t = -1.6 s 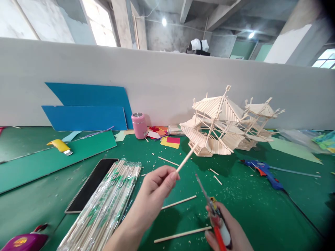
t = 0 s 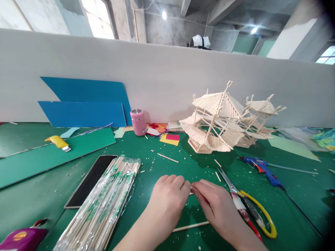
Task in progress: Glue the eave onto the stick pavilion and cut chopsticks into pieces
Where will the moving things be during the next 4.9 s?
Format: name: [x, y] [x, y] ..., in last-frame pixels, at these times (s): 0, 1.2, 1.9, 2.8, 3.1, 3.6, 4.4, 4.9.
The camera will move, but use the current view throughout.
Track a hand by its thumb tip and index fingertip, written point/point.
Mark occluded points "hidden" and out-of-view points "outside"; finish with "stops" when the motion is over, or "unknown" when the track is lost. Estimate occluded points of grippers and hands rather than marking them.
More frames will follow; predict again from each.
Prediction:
short wooden chopstick pieces: [191, 187] [190, 187] [194, 194] [186, 177] [186, 184] [185, 190] stops
left hand: [184, 189]/[186, 194] [183, 186]/[184, 193] [191, 195]/[195, 206] [190, 176]/[193, 183] [190, 175]/[192, 180] [191, 176]/[193, 182] [192, 177]/[193, 182] [193, 178]/[195, 183]
right hand: [195, 191]/[195, 201] [194, 189]/[193, 200] [198, 193]/[201, 209] [201, 177]/[195, 175] [193, 178]/[188, 175] [191, 177]/[184, 173] [192, 177]/[183, 172] [189, 172]/[186, 178]

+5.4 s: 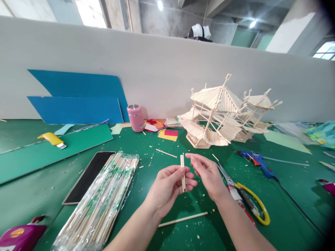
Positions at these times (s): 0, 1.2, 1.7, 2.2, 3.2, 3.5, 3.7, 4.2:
short wooden chopstick pieces: [183, 173] hidden hidden [156, 185] [181, 200] stops
right hand: [192, 160]/[187, 158] [202, 174]/[200, 165] [201, 174]/[199, 164] [199, 176]/[195, 168] [184, 190]/[183, 195] stops

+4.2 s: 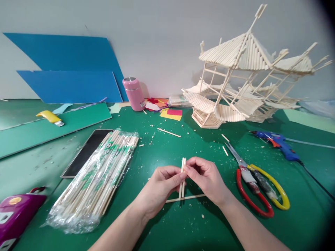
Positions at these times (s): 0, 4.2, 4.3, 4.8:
short wooden chopstick pieces: [183, 178] [169, 159] [169, 158] [171, 155]
left hand: [189, 174]/[190, 179] [173, 160]/[175, 158] [173, 159]/[175, 158] [174, 158]/[176, 155]

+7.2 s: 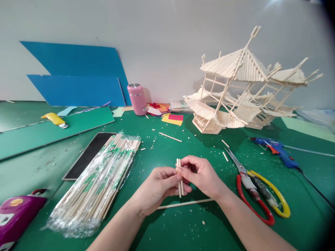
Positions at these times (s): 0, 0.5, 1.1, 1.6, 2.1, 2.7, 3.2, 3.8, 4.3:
short wooden chopstick pieces: [180, 178] [180, 178] [179, 177] [169, 157] [171, 151] [171, 150] [172, 150] [185, 170] [185, 173]
left hand: [185, 176]/[191, 177] [185, 176]/[188, 179] [184, 174]/[188, 177] [166, 159]/[169, 160] [170, 151]/[169, 155] [169, 150]/[169, 154] [169, 151]/[171, 157] [191, 167]/[192, 170] [191, 173]/[193, 178]
right hand: [178, 170]/[178, 170] [178, 169]/[177, 169] [178, 169]/[177, 168] [195, 175]/[193, 177] [196, 203]/[195, 208] [198, 203]/[195, 210] [197, 206]/[194, 208] [188, 161]/[182, 165] [184, 166]/[180, 172]

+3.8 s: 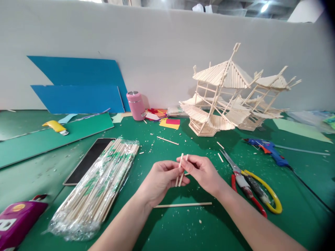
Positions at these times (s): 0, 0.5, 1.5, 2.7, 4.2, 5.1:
short wooden chopstick pieces: [181, 170] [181, 174] [183, 170] [183, 168] [183, 171] [189, 167]
left hand: [186, 167]/[187, 170] [186, 173]/[189, 178] [185, 172]/[190, 179] [186, 172]/[189, 178] [186, 172]/[190, 179] [191, 180]/[197, 184]
right hand: [183, 162]/[179, 166] [179, 166]/[177, 173] [181, 164]/[178, 168] [181, 164]/[180, 170] [183, 163]/[182, 171] [188, 157]/[185, 163]

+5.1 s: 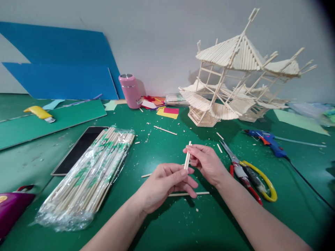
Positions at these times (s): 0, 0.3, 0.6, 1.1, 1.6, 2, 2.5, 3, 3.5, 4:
short wooden chopstick pieces: [187, 158] [189, 162] [189, 163] [189, 165] [182, 169] [158, 149] [159, 150] [173, 164] [177, 168] [177, 169]
long wooden chopstick: [183, 195] [183, 195] [183, 195] [183, 195] [183, 195] [174, 196] [184, 203] [187, 149] [186, 154] [185, 155]
left hand: [189, 171]/[196, 175] [196, 180]/[199, 183] [197, 183]/[199, 187] [197, 186]/[198, 183] [187, 167]/[190, 172] [162, 149]/[165, 150] [163, 149]/[167, 152] [180, 163]/[181, 167] [184, 167]/[184, 174] [185, 166]/[184, 173]
right hand: [186, 147]/[183, 154] [187, 148]/[185, 156] [186, 149]/[184, 157] [186, 152]/[185, 161] [182, 159]/[186, 170] [177, 198]/[174, 197] [187, 203]/[184, 206] [188, 143]/[185, 139] [187, 147]/[183, 141] [186, 148]/[183, 142]

